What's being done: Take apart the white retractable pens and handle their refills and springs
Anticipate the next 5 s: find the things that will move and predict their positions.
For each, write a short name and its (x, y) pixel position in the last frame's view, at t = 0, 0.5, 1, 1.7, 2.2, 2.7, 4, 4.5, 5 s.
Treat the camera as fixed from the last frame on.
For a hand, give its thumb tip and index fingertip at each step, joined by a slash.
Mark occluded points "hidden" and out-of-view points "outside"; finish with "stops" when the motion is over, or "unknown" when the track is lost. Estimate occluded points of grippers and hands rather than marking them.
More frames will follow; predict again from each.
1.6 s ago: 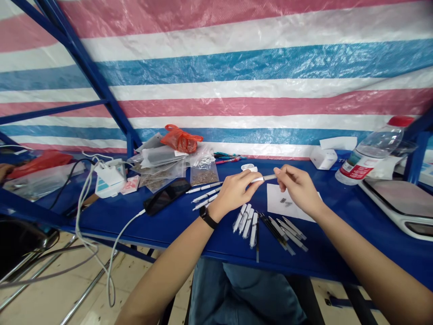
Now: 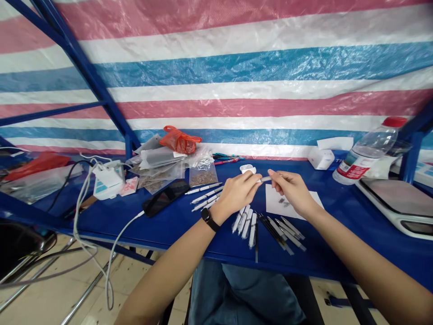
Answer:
white retractable pen: (262, 180) (241, 182) (230, 189) (224, 208) (224, 208) (224, 208) hidden hidden hidden
white pen body with clicker: (238, 218) (238, 218) (238, 218) (246, 216) (241, 174) (243, 178) (258, 182) (252, 180) (253, 180)
black ink refill: (256, 244) (256, 244) (256, 244) (256, 244) (256, 244) hidden (277, 170) (266, 172) (267, 173)
left hand: (259, 182)/(260, 179) (238, 186)/(238, 185) (230, 195)/(228, 191) (236, 210)/(234, 212) (239, 178)/(238, 179) (243, 181)/(244, 180) (259, 184)/(261, 181) (254, 181)/(255, 182) (255, 182)/(256, 182)
right hand: (267, 169)/(275, 189) (274, 194)/(282, 195) (276, 200)/(281, 203) (279, 197)/(280, 199) (259, 220)/(265, 218) (259, 234)/(260, 236) (267, 170)/(275, 171) (275, 193)/(280, 196) (275, 201)/(278, 201)

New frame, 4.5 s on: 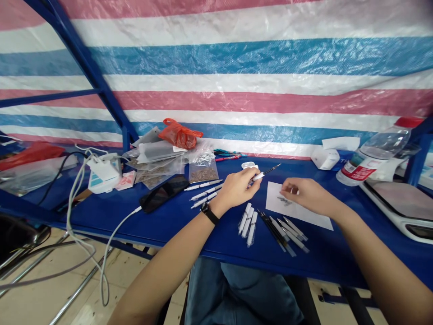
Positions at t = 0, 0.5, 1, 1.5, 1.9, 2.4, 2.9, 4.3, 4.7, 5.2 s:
black ink refill: (271, 170) (272, 171) (273, 174) (275, 176) (275, 178) (274, 177) (272, 178) (267, 171) (268, 172) (271, 174)
translucent pen barrel: hidden hidden hidden hidden hidden hidden hidden hidden (279, 227) (301, 169)
small metal spring: hidden hidden (278, 183) (285, 171) (281, 174) (280, 174) (276, 175) (271, 168) (272, 169) (275, 172)
left hand: (258, 179)/(258, 180) (259, 180)/(259, 180) (260, 182)/(260, 182) stops
right hand: (279, 192)/(284, 196) (279, 200)/(282, 200) (275, 184)/(278, 185) (289, 167)/(286, 163) (288, 167)/(287, 164) (288, 167)/(288, 166) (280, 174)/(282, 171) (270, 205)/(280, 204) (270, 221)/(276, 223) (305, 160)/(313, 164)

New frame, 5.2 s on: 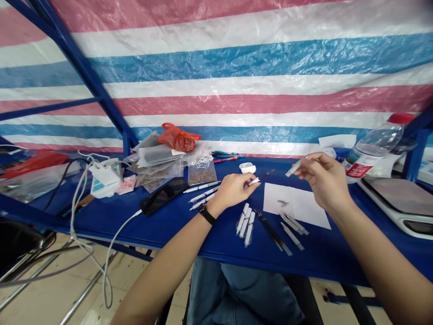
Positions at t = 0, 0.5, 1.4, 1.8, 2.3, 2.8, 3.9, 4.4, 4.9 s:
translucent pen barrel: (294, 168) (287, 168) (288, 166) (273, 177) (283, 169) (295, 164) hidden (296, 173) (301, 174)
left hand: (258, 184)/(254, 185) (259, 186)/(256, 187) (259, 187)/(256, 186) (259, 185)/(257, 185) (260, 185)/(258, 184) (260, 183)/(257, 184) (269, 186)/(263, 188) stops
right hand: (296, 160)/(306, 163) (292, 160)/(301, 164) (293, 161)/(301, 163) (277, 169)/(280, 173) (291, 162)/(298, 166) (305, 156)/(311, 162) (282, 162)/(284, 171) (274, 169)/(278, 174) (291, 161)/(293, 172)

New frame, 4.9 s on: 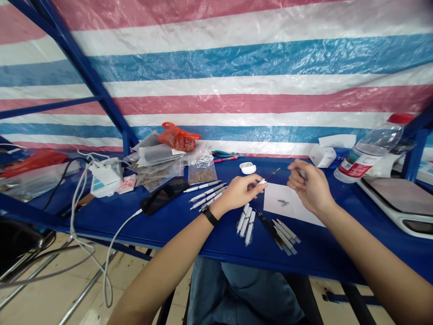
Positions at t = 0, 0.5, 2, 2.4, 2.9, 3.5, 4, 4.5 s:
white pen body with clicker: (260, 182) (260, 183) (258, 183) (257, 181) (258, 182) (262, 183) (262, 184) (230, 186)
translucent pen barrel: (302, 173) (299, 172) (273, 182) (268, 178) (270, 181) (273, 183) (271, 182) (237, 181)
left hand: (266, 186)/(263, 188) (267, 187)/(263, 189) (263, 186)/(264, 185) (261, 183)/(261, 182) (263, 185)/(264, 180) (264, 186)/(264, 180) (263, 186)/(264, 180) (228, 188)/(224, 191)
right hand: (291, 160)/(293, 171) (300, 151)/(300, 168) (270, 172)/(278, 189) (271, 173)/(273, 179) (270, 174)/(276, 186) (271, 169)/(283, 194) (268, 173)/(279, 191) (259, 200)/(272, 204)

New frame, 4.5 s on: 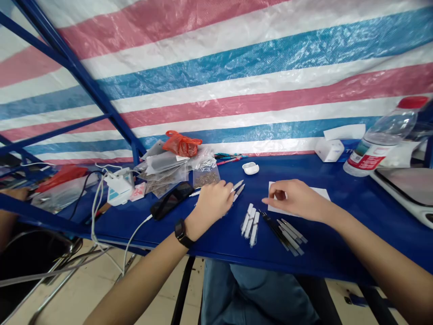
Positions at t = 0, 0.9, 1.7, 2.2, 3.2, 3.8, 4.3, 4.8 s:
white pen body with clicker: (247, 217) (243, 208) (245, 176) (262, 185) stops
black ink refill: hidden (263, 215) (276, 203) (281, 175) (273, 177) stops
small metal spring: hidden hidden hidden hidden hidden (282, 202) (278, 198) (276, 185)
left hand: (231, 192)/(227, 195) (236, 213)/(238, 211) (245, 181)/(243, 181) (256, 189)/(257, 189) stops
right hand: (260, 202)/(275, 206) (264, 217)/(270, 219) (273, 184)/(277, 185) (291, 161)/(300, 165) (275, 175)/(278, 174) (279, 203)/(287, 206) (272, 201)/(281, 203) (278, 191)/(279, 189)

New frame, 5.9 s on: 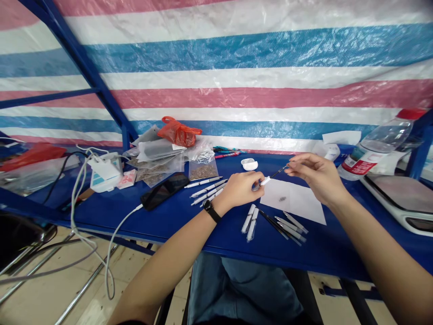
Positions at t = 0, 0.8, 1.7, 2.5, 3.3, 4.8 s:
translucent pen barrel: (296, 222) (296, 222) (295, 222) (302, 161) (300, 162) (294, 165)
right hand: (287, 165)/(290, 162) (277, 170)/(279, 170) (283, 219)/(304, 222) (304, 158)/(314, 158) (306, 159)/(313, 158) (301, 163)/(305, 161)

